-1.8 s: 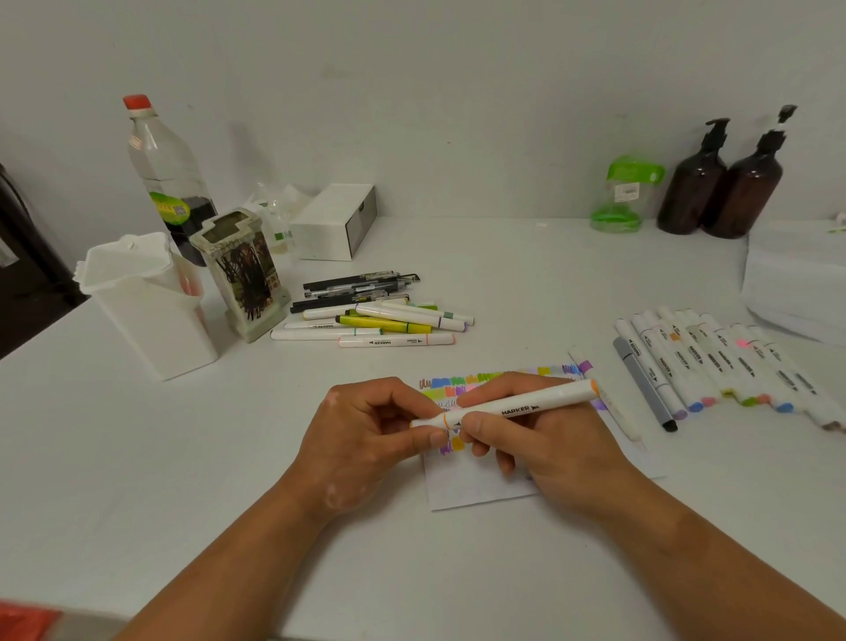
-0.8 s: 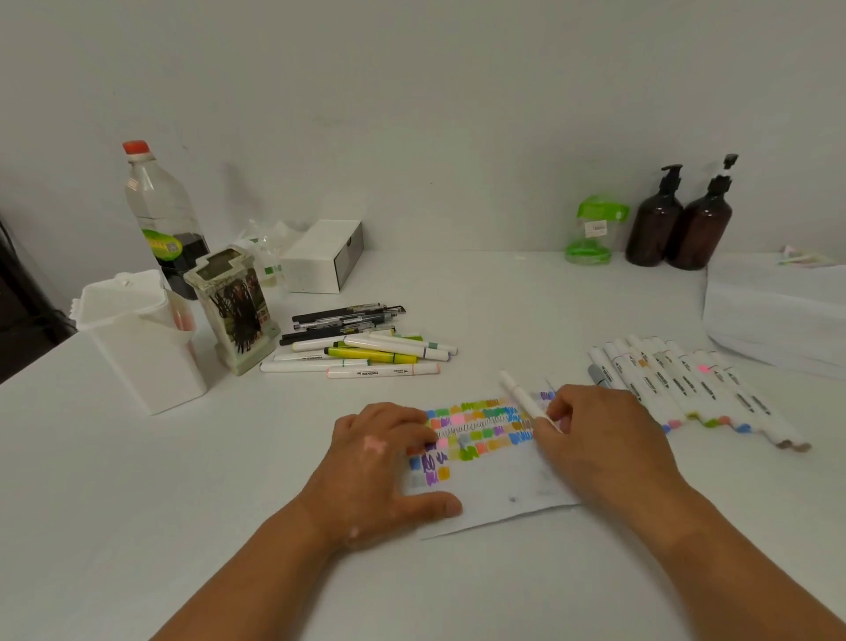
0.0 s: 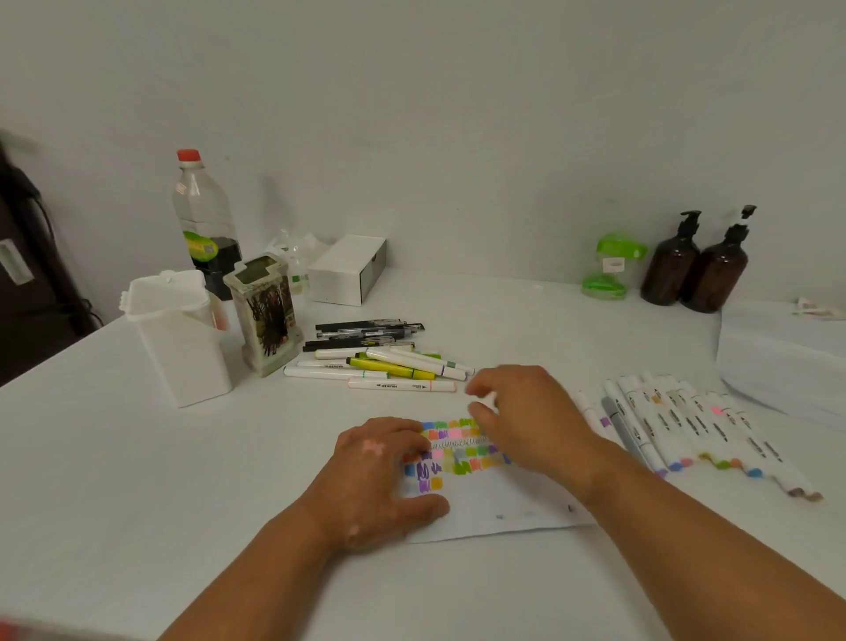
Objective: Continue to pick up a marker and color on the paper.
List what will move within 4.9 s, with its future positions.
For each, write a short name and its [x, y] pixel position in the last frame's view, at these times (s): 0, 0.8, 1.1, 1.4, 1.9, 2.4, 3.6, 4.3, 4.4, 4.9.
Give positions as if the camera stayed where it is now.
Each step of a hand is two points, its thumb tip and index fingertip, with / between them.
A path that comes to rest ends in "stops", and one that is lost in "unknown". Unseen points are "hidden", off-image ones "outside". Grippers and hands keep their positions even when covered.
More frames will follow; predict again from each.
white marker with pink end: [402, 386] [415, 389] [507, 413] [504, 431] [512, 438] [521, 450] [521, 454] [557, 427] [564, 421] [551, 422]
left hand: [451, 499]/[435, 444] [457, 504]/[438, 455] [449, 467]/[441, 436] [450, 449]/[460, 429] [467, 455]/[476, 439] [481, 515]/[456, 454] [479, 521]/[453, 455] [445, 466]/[449, 431] [402, 435]/[433, 408] [429, 448]/[439, 428]
right hand: [471, 397]/[464, 387] [444, 394]/[451, 395] [497, 435]/[487, 416] [482, 450]/[475, 425] [473, 449]/[467, 437] [471, 476]/[472, 469] [472, 473]/[470, 471] [494, 449]/[500, 447] [498, 436]/[509, 440] [509, 427]/[508, 426]

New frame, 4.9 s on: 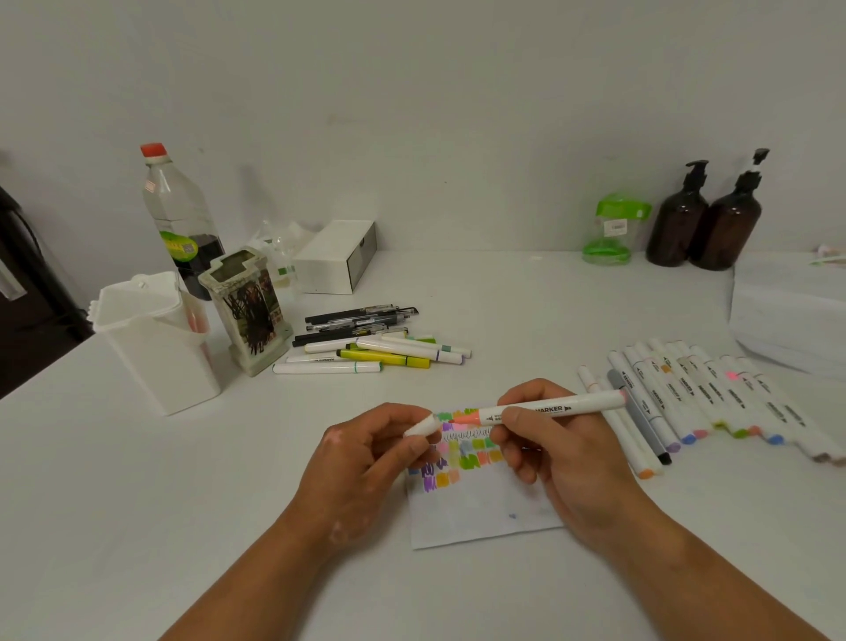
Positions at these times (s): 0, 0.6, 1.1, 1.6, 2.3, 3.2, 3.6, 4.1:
white marker with pink end: [545, 408] [500, 433] [458, 444] [588, 404] [608, 430] stops
white marker with purple end: [410, 350] [410, 350] [410, 350] [410, 350] [398, 348] [503, 417] [495, 434] [523, 412]
left hand: [420, 441]/[431, 419] [431, 450]/[446, 427] [414, 434]/[424, 411] [463, 502]/[442, 439] [455, 488]/[433, 430] [454, 477]/[441, 430] [447, 454]/[457, 425] [388, 445]/[395, 407]
right hand: [503, 414]/[502, 414] [472, 440]/[465, 427] [491, 459]/[486, 451] [597, 421]/[619, 424] [434, 353]/[433, 350] [474, 455]/[471, 440] [459, 454]/[455, 434] [496, 426]/[497, 428]

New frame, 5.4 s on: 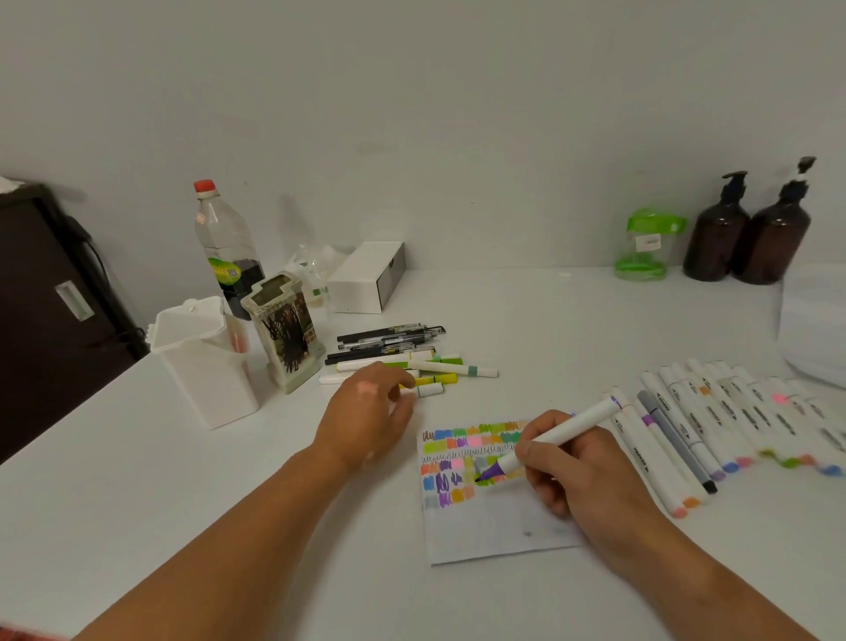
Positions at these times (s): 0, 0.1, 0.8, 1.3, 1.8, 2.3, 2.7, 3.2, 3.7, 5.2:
white marker with purple end: [553, 437] [552, 440] [531, 461] [532, 462] [542, 457] [562, 436] [544, 444] [513, 457] [486, 452] [626, 464]
white marker with green end: [414, 393] [387, 397] stops
left hand: [415, 393]/[417, 378] [450, 440]/[443, 422] [478, 533]/[471, 465] [479, 532]/[471, 465] [478, 531]/[469, 459] [446, 472]/[437, 420] [445, 478]/[453, 449] [450, 479]/[460, 452] [437, 455]/[443, 436] [458, 516]/[446, 455]
right hand: [519, 450]/[521, 458] [521, 449]/[523, 458] [490, 477]/[491, 478] [494, 482]/[492, 480] [499, 472]/[502, 477] [516, 445]/[517, 441] [512, 449]/[504, 448] [488, 462]/[480, 451] [528, 438]/[498, 444] [483, 368]/[472, 345]

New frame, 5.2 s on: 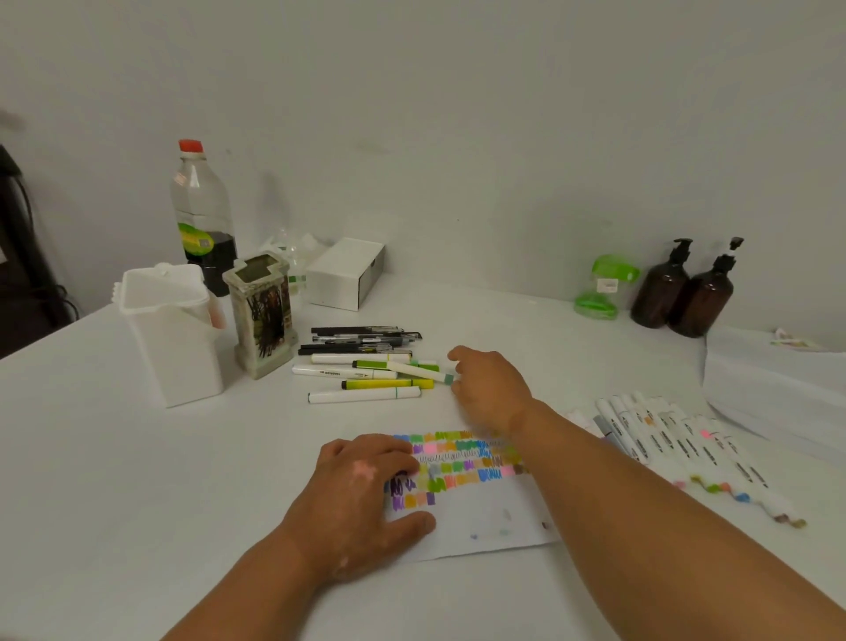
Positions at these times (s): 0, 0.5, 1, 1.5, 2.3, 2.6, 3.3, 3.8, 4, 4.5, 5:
white marker with teal band: [423, 373] [474, 354] [490, 442] [491, 460] [532, 453] [508, 469] [505, 471] [507, 470] [508, 469] [547, 438] [529, 444]
left hand: [438, 516]/[424, 457] [443, 523]/[430, 464] [457, 489]/[451, 451] [447, 470]/[452, 475] [468, 538]/[443, 475] [463, 531]/[440, 470] [463, 531]/[439, 471] [464, 532]/[439, 471] [466, 532]/[440, 469] [385, 451]/[414, 410] [417, 461]/[414, 454]
right hand: [460, 377]/[450, 354] [478, 394]/[471, 370] [457, 459]/[456, 456] [443, 475]/[447, 463] [486, 466]/[476, 470] [463, 487]/[465, 488] [461, 481]/[463, 487] [461, 482]/[465, 489] [464, 478]/[468, 486] [494, 438]/[501, 446] [497, 444]/[489, 443]

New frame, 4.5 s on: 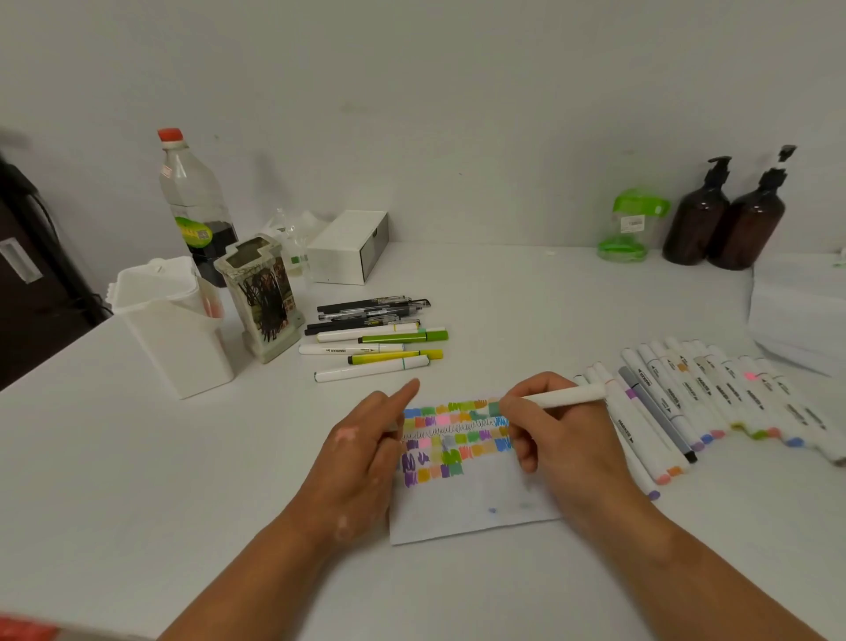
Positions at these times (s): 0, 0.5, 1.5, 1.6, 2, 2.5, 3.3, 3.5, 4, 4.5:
white marker with teal band: [549, 399] [523, 408] [474, 424] [463, 435] [561, 424] hidden hidden hidden hidden [596, 446]
white marker with green end: [371, 369] [371, 369] [371, 369] [371, 369] [371, 369] [371, 369] [386, 352] [476, 351] [496, 432] [502, 444]
left hand: [389, 424]/[415, 380] [416, 434]/[415, 426] [423, 433]/[430, 422] [424, 433]/[432, 422] [454, 481]/[437, 431] [439, 479]/[422, 429] [442, 483]/[424, 436] [441, 481]/[423, 428] [448, 459]/[456, 428] [456, 451]/[465, 443]
right hand: [500, 402]/[506, 410] [496, 410]/[490, 409] [479, 416]/[473, 417] [482, 435]/[479, 428] [568, 437]/[584, 442] [494, 377]/[490, 375] [413, 364]/[410, 357] [465, 380]/[462, 374] [469, 463]/[458, 436] [451, 458]/[456, 445]

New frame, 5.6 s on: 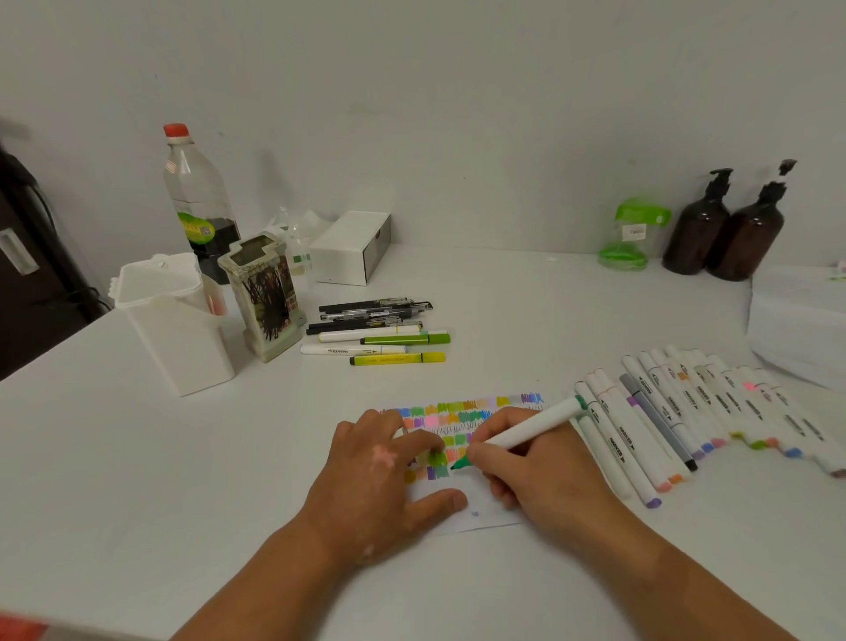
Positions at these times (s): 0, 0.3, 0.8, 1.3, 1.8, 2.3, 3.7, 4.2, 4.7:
white marker with green end: [521, 432] [519, 436] [520, 437] [522, 434] [547, 421] [559, 411] [514, 432] [440, 571] [476, 531]
left hand: [467, 495]/[443, 438] [465, 495]/[441, 437] [466, 496]/[440, 437] [467, 498]/[442, 436] [453, 467]/[437, 410] [400, 416]/[397, 386] [439, 435]/[458, 426] [434, 459]/[445, 452] [422, 438]/[432, 438]
right hand: [470, 450]/[472, 448] [461, 450]/[468, 445] [464, 454]/[468, 452] [468, 452]/[473, 448] [486, 431]/[496, 432] [501, 410]/[513, 420] [476, 439]/[467, 426] [446, 494]/[455, 488] [454, 514]/[481, 512]

